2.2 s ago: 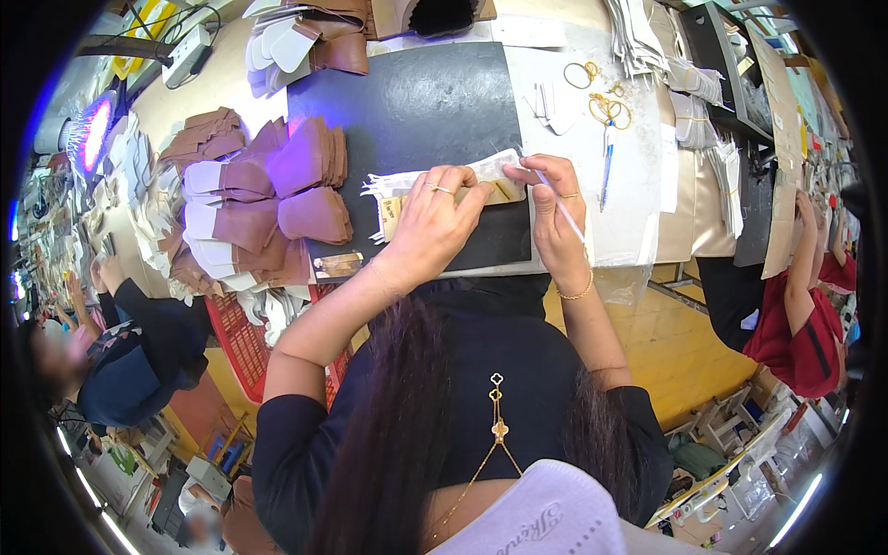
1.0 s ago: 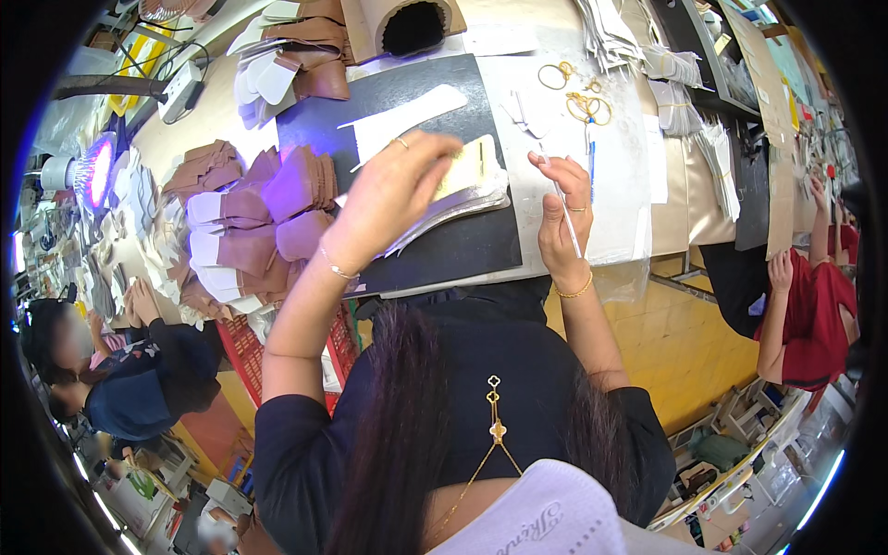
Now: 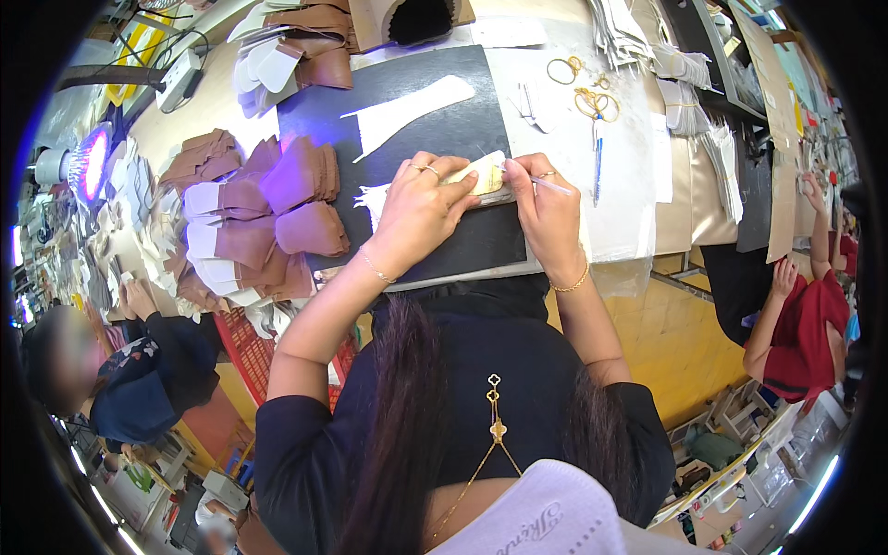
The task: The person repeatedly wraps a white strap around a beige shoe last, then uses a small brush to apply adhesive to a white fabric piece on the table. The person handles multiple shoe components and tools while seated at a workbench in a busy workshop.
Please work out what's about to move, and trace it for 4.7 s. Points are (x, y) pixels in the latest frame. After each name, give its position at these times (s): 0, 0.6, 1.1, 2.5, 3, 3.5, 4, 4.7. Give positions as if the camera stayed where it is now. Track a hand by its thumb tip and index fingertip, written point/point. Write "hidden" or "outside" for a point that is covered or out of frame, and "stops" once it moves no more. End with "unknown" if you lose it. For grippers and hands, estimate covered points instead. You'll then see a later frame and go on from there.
yellow slotted template: (458, 183) (457, 188) (456, 184) (453, 163) (466, 184) (465, 183) (463, 183) (451, 167)
thin white marking pen: (547, 183) (532, 177) (556, 208) (578, 205) (572, 213) (542, 206) (559, 217) (512, 241)
left hand: (472, 201)/(474, 179) (475, 201)/(477, 180) (475, 195)/(470, 171) (455, 161)/(455, 132) (472, 202)/(470, 180) (474, 201)/(474, 181) (477, 198)/(474, 178) (467, 176)/(464, 140)
right hand: (505, 167)/(513, 174) (496, 163)/(508, 172) (519, 187)/(520, 179) (562, 192)/(561, 174) (554, 194)/(550, 179) (509, 187)/(513, 186) (518, 199)/(525, 200) (485, 238)/(491, 221)

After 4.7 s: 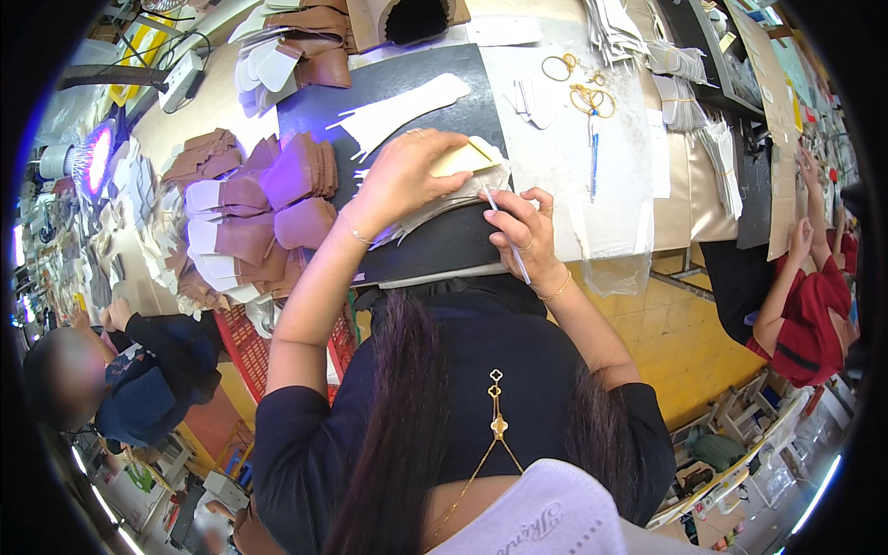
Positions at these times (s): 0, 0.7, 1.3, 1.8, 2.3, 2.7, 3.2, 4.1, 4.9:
yellow slotted template: (447, 164) (403, 80) (461, 179) (464, 180) (460, 182) (448, 175) (441, 172) (443, 176) (385, 84)
thin white marking pen: (508, 236) (549, 226) (561, 211) (546, 192) (521, 149) (554, 199) (540, 204) (537, 167) (539, 171)
white fabric piece: (444, 176) (401, 110) (400, 111) (400, 111) (400, 111) (400, 111) (400, 111) (400, 111) hidden
white fabric piece: hidden (436, 186) hidden hidden hidden (450, 186) (449, 180) (449, 179) (388, 91)
left hand: (463, 172)/(460, 137) (413, 95)/(410, 74) (462, 199)/(468, 175) (465, 198)/(468, 177) (467, 196)/(471, 176) (464, 189)/(463, 165) (460, 184)/(457, 157) (456, 190)/(457, 163) (400, 104)/(392, 75)
right hand: (482, 233)/(487, 216) (526, 216)/(527, 194) (546, 205)/(541, 186) (521, 181)/(513, 184) (507, 144)/(508, 151) (530, 180)/(522, 171) (517, 189)/(513, 167) (546, 160)/(519, 151) (563, 173)/(536, 158)

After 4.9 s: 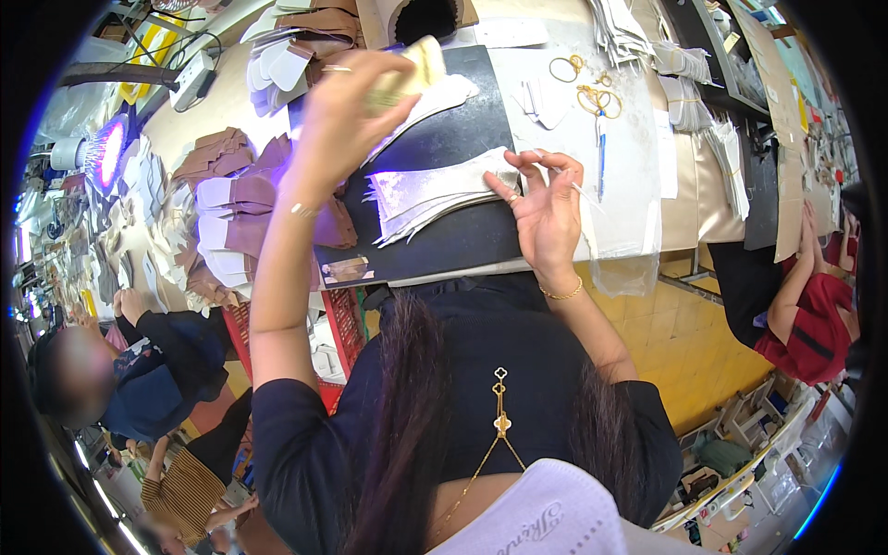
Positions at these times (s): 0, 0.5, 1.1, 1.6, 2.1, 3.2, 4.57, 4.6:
yellow slotted template: (395, 83) (458, 180) (461, 180) (463, 182) (448, 169) (452, 183) (457, 189) (457, 189)
thin white marking pen: (547, 169) (598, 181) (537, 168) (503, 159) (539, 219) (570, 192) (535, 208) (537, 207)
white fabric piece: (398, 90) (407, 120) (407, 120) (407, 120) (407, 120) hidden hidden hidden
white fabric piece: (437, 190) hidden hidden hidden (457, 175) (402, 117) stops
left hand: (410, 103)/(402, 75) (464, 199)/(471, 174) (467, 199)/(473, 177) (468, 200)/(474, 177) (461, 183)/(461, 155) (457, 198)/(452, 175) (459, 203)/(461, 181) (459, 202)/(460, 180)
right hand: (571, 171)/(544, 157) (601, 174)/(577, 154) (536, 157)/(520, 163) (493, 149)/(497, 151) (509, 204)/(510, 186) (557, 187)/(549, 165) (499, 197)/(504, 191) (500, 196)/(505, 188)

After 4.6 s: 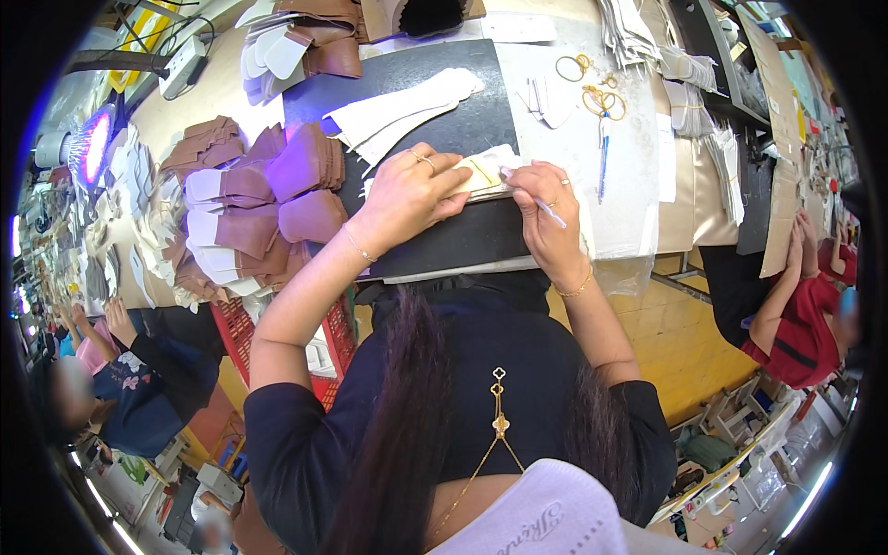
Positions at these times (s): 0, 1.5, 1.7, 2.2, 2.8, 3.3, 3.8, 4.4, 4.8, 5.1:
yellow slotted template: (458, 180) (476, 170) (475, 171) (476, 171) (472, 174) (478, 179) (368, 123) (455, 140) (459, 171) (466, 172)
thin white marking pen: (540, 203) (581, 187) (580, 187) (563, 183) (547, 148) (582, 168) (520, 199) (586, 170) stops
white fabric piece: hidden hidden hidden hidden hidden (448, 171) (374, 131) (411, 99) stops
left hand: (459, 194)/(461, 171) (483, 190)/(487, 167) (483, 189)/(486, 171) (487, 190)/(489, 171) (488, 193)/(490, 172) (487, 191)/(492, 175) (378, 132)/(349, 89) (457, 154)/(461, 135) (460, 165)/(462, 151) (474, 192)/(475, 170)
right hand: (503, 191)/(508, 182) (568, 181)/(557, 165) (566, 180)/(556, 165) (546, 174)/(533, 174) (521, 144)/(526, 149) (575, 159)/(556, 150) (501, 175)/(500, 159) (580, 161)/(558, 145) (577, 160)/(554, 148) (576, 162)/(553, 150)

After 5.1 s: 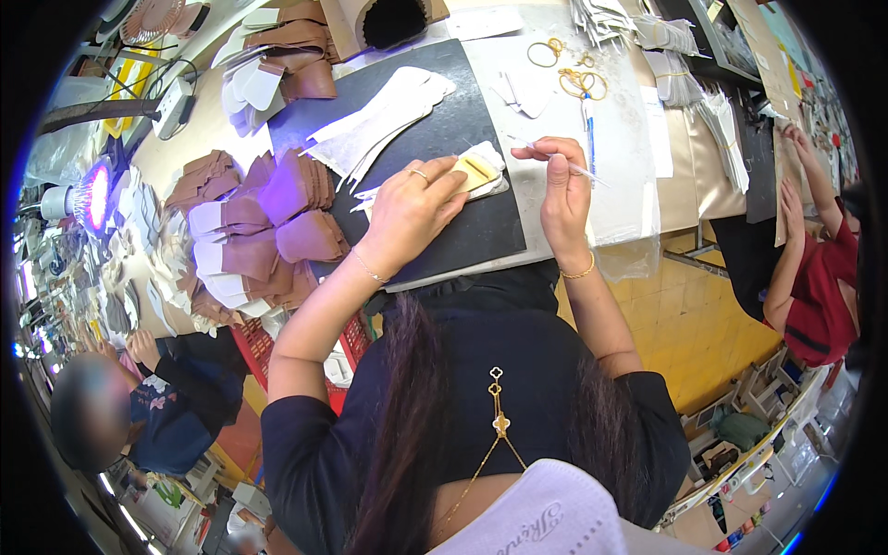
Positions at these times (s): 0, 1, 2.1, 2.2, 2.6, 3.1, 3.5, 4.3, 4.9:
yellow slotted template: (451, 180) (451, 179) (428, 183) (385, 157) (346, 94) (391, 119) (448, 177) stops
thin white marking pen: (563, 161) (517, 175) (528, 190) (523, 195) (519, 199) (570, 181) (572, 180) (516, 158) (516, 175)
white fabric piece: hidden hidden (439, 183) (398, 156) (356, 101) (368, 112) (376, 120) stops
left hand: (463, 199)/(460, 177) (466, 193)/(464, 171) (442, 194)/(430, 169) (401, 178)/(381, 149) (360, 112)/(346, 86) (387, 125)/(394, 101) (462, 194)/(459, 165) (470, 193)/(467, 170) (472, 194)/(467, 170)
right hand: (557, 154)/(533, 146) (496, 170)/(497, 168) (499, 174)/(495, 162) (496, 178)/(494, 163) (491, 179)/(490, 166) (546, 167)/(534, 148) (555, 168)/(541, 150) (494, 156)/(495, 157) (489, 170)/(494, 167)

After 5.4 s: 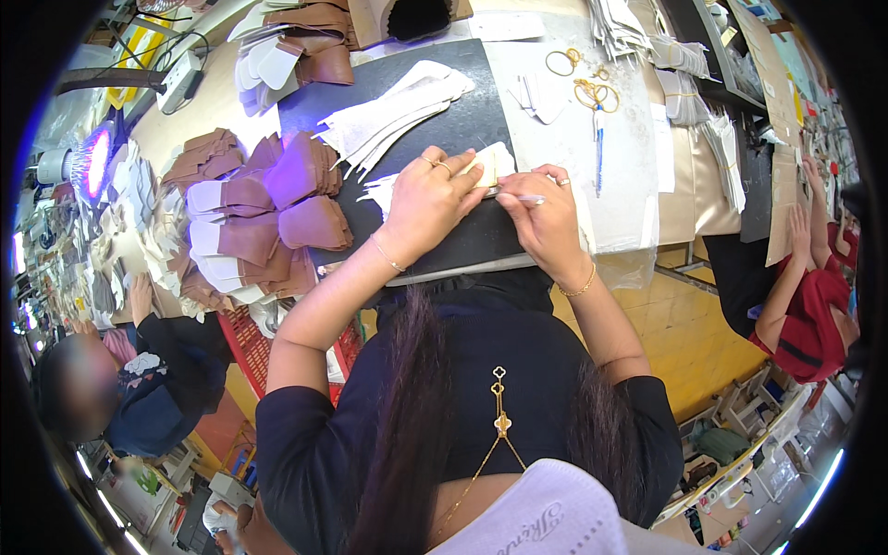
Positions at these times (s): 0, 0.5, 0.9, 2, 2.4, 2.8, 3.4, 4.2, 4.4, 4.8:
yellow slotted template: (461, 178) (438, 163) (302, 88) (465, 172) (468, 173) (465, 175) (447, 169) (402, 119) (453, 163) (467, 172)
thin white marking pen: (520, 197) (533, 204) (521, 207) (571, 180) (565, 180) (531, 168) (548, 192) (565, 192) stops
white fabric piece: hidden (445, 168) (311, 86) (393, 110) (393, 110) (393, 110) (393, 110) hidden hidden hidden
white fabric piece: hidden (463, 190) (463, 190) hidden hidden hidden (465, 170) (409, 104) stops
left hand: (479, 190)/(477, 169) (462, 172)/(451, 144) (326, 98)/(311, 69) (479, 187)/(476, 167) (483, 186)/(481, 169) (484, 187)/(482, 169) (464, 178)/(459, 148) (390, 102)/(393, 86) (460, 166)/(460, 149) (480, 189)/(480, 171)
right hand: (502, 189)/(505, 186) (508, 188)/(505, 173) (496, 190)/(497, 176) (556, 173)/(543, 155) (542, 168)/(529, 160) (509, 163)/(505, 160) (526, 182)/(513, 163) (542, 177)/(540, 161) stops

